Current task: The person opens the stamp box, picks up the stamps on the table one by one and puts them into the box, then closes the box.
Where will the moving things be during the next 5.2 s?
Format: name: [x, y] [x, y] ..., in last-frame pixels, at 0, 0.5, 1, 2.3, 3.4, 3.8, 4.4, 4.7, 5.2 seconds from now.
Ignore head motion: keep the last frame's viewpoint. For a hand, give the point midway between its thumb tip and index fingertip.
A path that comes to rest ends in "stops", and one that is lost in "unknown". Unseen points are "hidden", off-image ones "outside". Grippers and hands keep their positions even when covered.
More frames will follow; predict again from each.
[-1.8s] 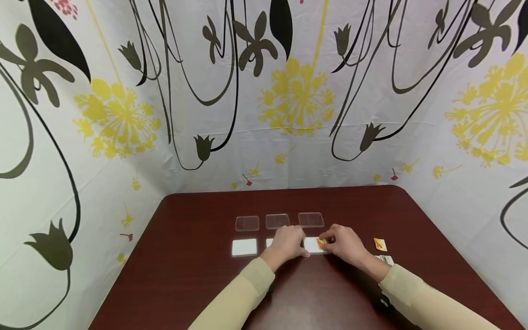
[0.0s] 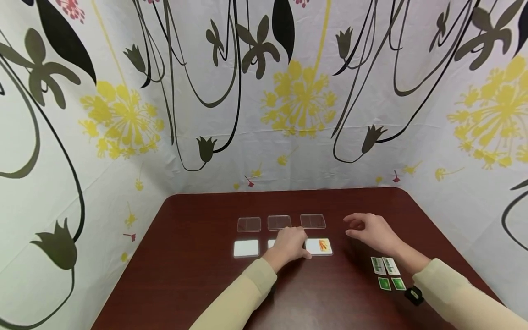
orange stamp: [383, 245] [383, 245] [383, 246] [376, 240] [347, 231] [331, 234] [318, 244] [315, 245] [313, 246]
right hand: [350, 227] [370, 227] [385, 240] [378, 240] [353, 228] [336, 234] [321, 241] [318, 242] [317, 244]

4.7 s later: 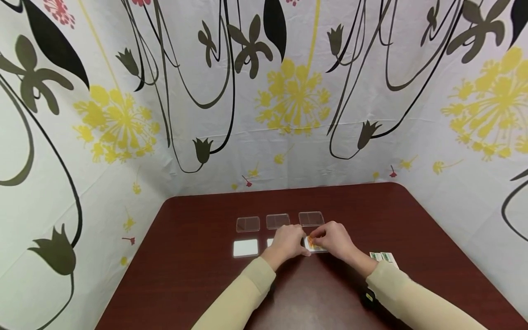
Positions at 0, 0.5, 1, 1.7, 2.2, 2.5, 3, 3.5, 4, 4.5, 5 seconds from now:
left hand: [313, 248] [313, 249] [313, 249] [314, 247] [314, 248] [313, 248] [312, 240] [295, 241] [284, 244] [282, 244] [280, 245]
right hand: [316, 239] [315, 241] [315, 242] [317, 242] [316, 241] [316, 232] [335, 219] [363, 233] [374, 251] [375, 255] [374, 258]

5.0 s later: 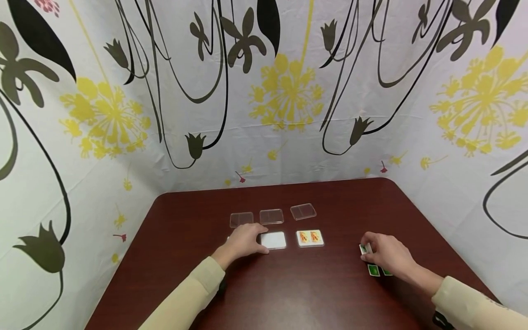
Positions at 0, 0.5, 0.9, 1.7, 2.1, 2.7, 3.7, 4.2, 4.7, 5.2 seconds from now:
white stamp with gray-green picture: [365, 250] [364, 250] [358, 245] [320, 228] [300, 226] [282, 234] [280, 238] stops
right hand: [366, 252] [366, 254] [360, 243] [323, 228] [305, 227] [285, 234] [282, 238] [283, 238] [281, 234] [290, 224]

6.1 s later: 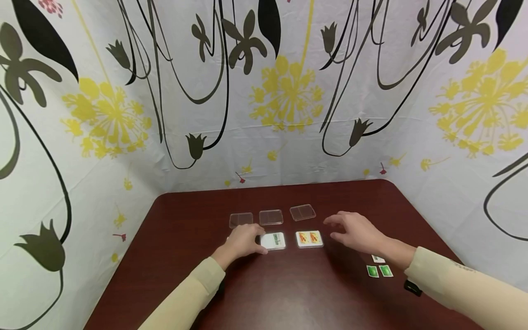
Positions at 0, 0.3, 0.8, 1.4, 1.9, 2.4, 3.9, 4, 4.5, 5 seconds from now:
white stamp with gray-green picture: [379, 258] [379, 258] [379, 258] [376, 253] [375, 252] [374, 249] [328, 232] [324, 231] [305, 226] [285, 226]
right hand: [332, 231] [352, 235] [380, 247] [377, 251] [376, 253] [375, 247] [331, 230] [328, 229] [310, 224] [289, 223]

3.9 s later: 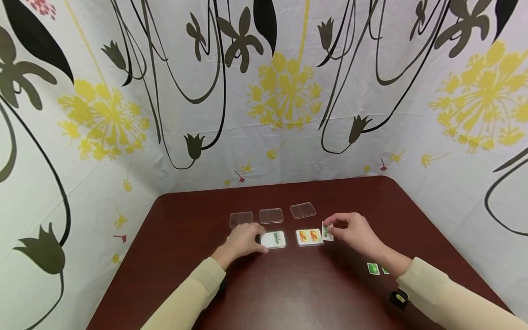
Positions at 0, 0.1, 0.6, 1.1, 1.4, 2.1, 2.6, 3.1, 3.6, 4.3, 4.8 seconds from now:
white stamp with gray-green picture: [328, 231] [323, 230] [304, 225] [284, 225] [273, 226] [267, 236] [266, 238] stops
right hand: [331, 228] [328, 227] [310, 222] [288, 221] [278, 224] [270, 235] [272, 234] [271, 235] [272, 235] [274, 222] [292, 219]

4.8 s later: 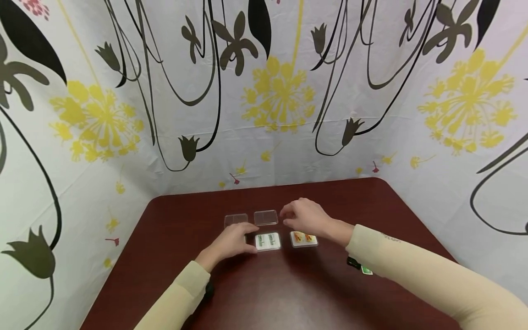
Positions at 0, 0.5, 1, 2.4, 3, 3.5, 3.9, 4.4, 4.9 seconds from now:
small green stamp: [366, 270] [366, 270] [366, 270] [363, 266] [361, 265] [353, 252] [344, 237] [327, 223] [302, 219]
left hand: [263, 239] [250, 242] [239, 245] [235, 245] stops
right hand: [286, 220] [323, 226] [353, 246] [368, 271] [363, 269] [358, 252] [349, 238] [331, 225] [307, 220]

